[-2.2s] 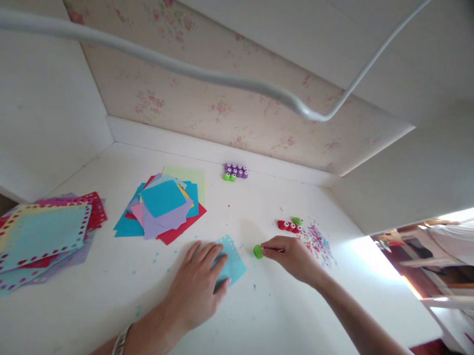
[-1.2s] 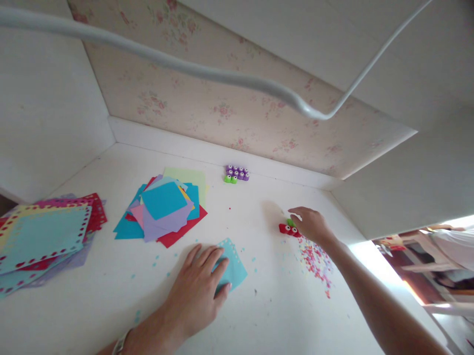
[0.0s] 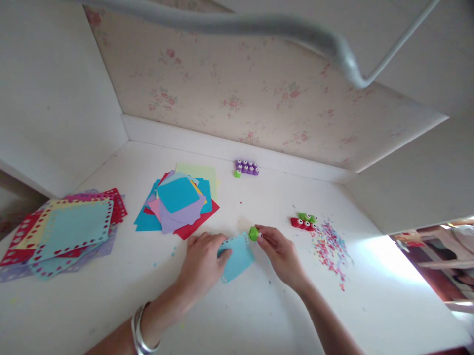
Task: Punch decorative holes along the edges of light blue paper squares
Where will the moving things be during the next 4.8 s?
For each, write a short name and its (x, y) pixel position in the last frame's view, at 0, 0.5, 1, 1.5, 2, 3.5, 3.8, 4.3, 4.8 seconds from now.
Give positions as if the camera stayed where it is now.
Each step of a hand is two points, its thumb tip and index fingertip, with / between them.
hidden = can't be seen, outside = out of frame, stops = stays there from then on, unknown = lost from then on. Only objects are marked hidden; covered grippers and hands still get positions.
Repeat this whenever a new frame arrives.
green craft punch: (254, 234) (260, 243) (260, 242) (257, 245) (255, 250) (248, 251) (252, 251) (265, 242) (299, 212)
left hand: (226, 249)/(226, 246) (231, 249)/(229, 243) (231, 248)/(230, 241) (230, 247)/(229, 241) (237, 253)/(238, 235) (243, 272)/(243, 254) stops
right hand: (261, 237)/(258, 232) (263, 250)/(260, 243) (262, 250)/(260, 243) (261, 253)/(258, 247) (262, 244)/(255, 243) (249, 249)/(244, 250) (257, 247)/(250, 247) (271, 243)/(265, 245) (304, 211)/(300, 211)

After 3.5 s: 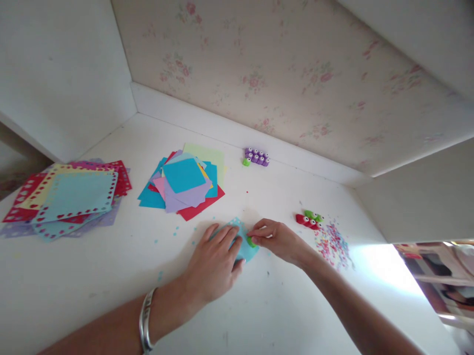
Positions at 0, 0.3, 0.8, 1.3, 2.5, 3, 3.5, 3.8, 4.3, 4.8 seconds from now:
green craft punch: (252, 241) (256, 241) (269, 235) (306, 209) stops
green craft punch: (246, 162) (246, 162) (246, 162) (246, 162) (246, 162) (245, 161) (260, 200) (264, 236) (259, 241) (259, 242)
left hand: (244, 260)/(245, 243) (243, 259)/(245, 243) (244, 258)/(246, 241) (244, 258)/(245, 242) (242, 258)/(245, 242) (230, 242)/(233, 224) (223, 240)/(233, 216) (232, 236)/(238, 225) (234, 234)/(236, 227) (233, 232)/(234, 224)
right hand: (252, 238)/(246, 239) (261, 238)/(254, 237) (275, 236)/(269, 237) (312, 209)/(308, 208) (295, 188)/(288, 185) (250, 162)/(246, 159) (263, 201)/(263, 200) (270, 243)/(269, 239) (264, 248)/(262, 244) (265, 247)/(264, 243)

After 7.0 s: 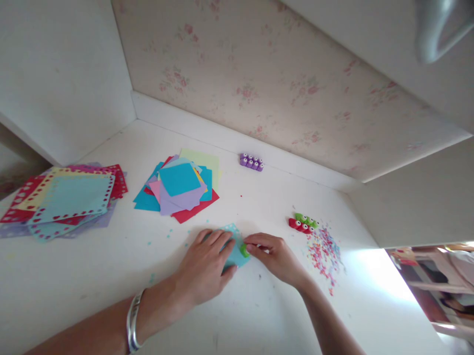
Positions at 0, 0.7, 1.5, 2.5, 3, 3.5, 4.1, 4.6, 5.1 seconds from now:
light blue paper square: (233, 249) (228, 246) (230, 247) (230, 248) (231, 244) (231, 244) (231, 244) (231, 244) (229, 241)
green craft punch: (244, 249) (247, 259) (247, 258) (247, 260) (259, 259) (291, 217) stops
purple craft punch: (260, 168) (260, 168) (260, 168) (260, 168) (260, 168) (260, 168) (260, 168) (261, 167) (262, 188)
left hand: (237, 264)/(238, 245) (235, 265)/(240, 249) (236, 268)/(241, 250) (236, 270)/(241, 252) (236, 267)/(238, 252) (237, 262)/(240, 248) (236, 259)/(239, 245) (232, 253)/(235, 236) (227, 250)/(230, 225)
right hand: (250, 246)/(243, 246) (252, 257)/(248, 253) (252, 258)/(249, 256) (252, 260)/(252, 259) (264, 261)/(258, 264) (298, 219)/(291, 220) (294, 208)/(286, 207) (263, 171)/(260, 162) (266, 187)/(262, 188)

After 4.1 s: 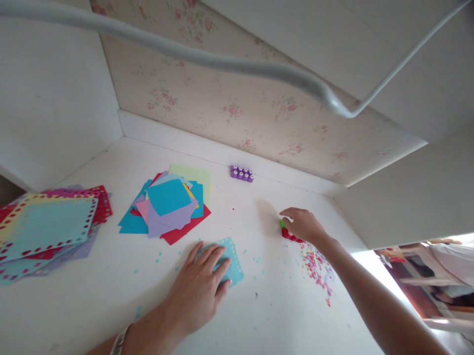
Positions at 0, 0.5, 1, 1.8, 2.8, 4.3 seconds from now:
light blue paper square: (227, 262) (227, 262) (223, 259) (216, 276) (214, 280) (222, 263)
purple craft punch: (250, 178) (251, 179) (253, 200) (243, 257) (239, 265) (240, 279)
left hand: (230, 280)/(233, 264) (226, 273)/(228, 254) (221, 271)/(223, 242) (218, 261)/(223, 252) (222, 258)/(221, 249) (229, 281)/(235, 272)
right hand: (285, 218)/(278, 218) (254, 183)/(250, 174) (257, 199)/(253, 200) (251, 262)/(245, 257) (244, 268)/(239, 265) (244, 277)/(242, 277)

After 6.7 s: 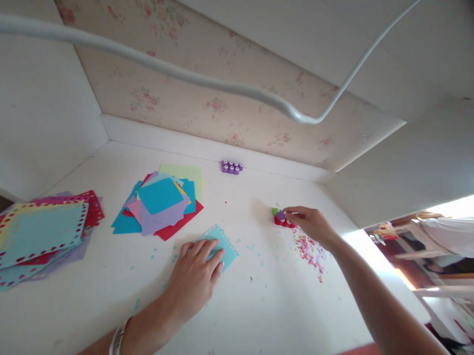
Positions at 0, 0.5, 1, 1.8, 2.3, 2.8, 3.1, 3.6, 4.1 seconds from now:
light blue paper square: (219, 248) (219, 248) (217, 253) (219, 253) (220, 243) (217, 246) (212, 253) (209, 259) (212, 257)
purple craft punch: (281, 215) (298, 206) (295, 208) stops
purple craft punch: (236, 171) (236, 171) (236, 171) (236, 170) (242, 185) (242, 222) (233, 228) (228, 234) (232, 231)
left hand: (220, 262)/(226, 254) (216, 254)/(223, 250) (205, 245)/(216, 238) (208, 252)/(224, 248) (213, 248)/(216, 236) (206, 242)/(208, 224) (200, 244)/(207, 231) (194, 245)/(207, 227) (202, 236)/(212, 227)
right hand: (288, 215)/(283, 213) (304, 204)/(297, 205) (304, 208)/(295, 206) (238, 171)/(235, 165) (244, 183)/(240, 184) (249, 222)/(244, 216) (241, 230)/(235, 223) (236, 236)/(229, 229) (238, 233)/(233, 226)

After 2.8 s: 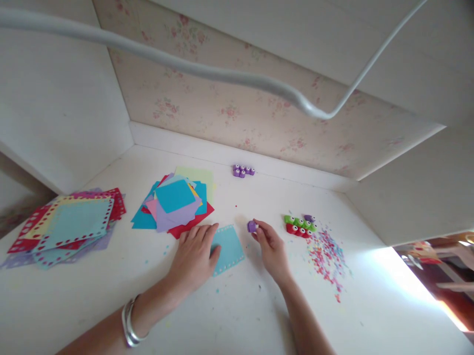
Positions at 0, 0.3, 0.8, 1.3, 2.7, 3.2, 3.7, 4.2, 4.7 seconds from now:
light blue paper square: (226, 249) (220, 256) (217, 262) (221, 260) (224, 267) (223, 268) (224, 269) (226, 272) (226, 267)
purple craft punch: (252, 227) (243, 232) (238, 238) (241, 235) (240, 238) (239, 240) (238, 240) (237, 246) (236, 247)
left hand: (215, 244)/(218, 226) (209, 246)/(217, 233) (203, 246)/(217, 230) (212, 238)/(221, 229) (221, 243)/(228, 242) (221, 245)/(228, 243) (222, 246)/(230, 244) (225, 251)/(232, 249) (231, 278)/(230, 260)
right hand: (259, 228)/(254, 221) (250, 235)/(245, 227) (245, 240)/(239, 233) (247, 238)/(242, 230) (246, 240)/(241, 232) (246, 241)/(240, 234) (245, 243)/(239, 237) (242, 246)/(235, 243) (238, 245)/(235, 247)

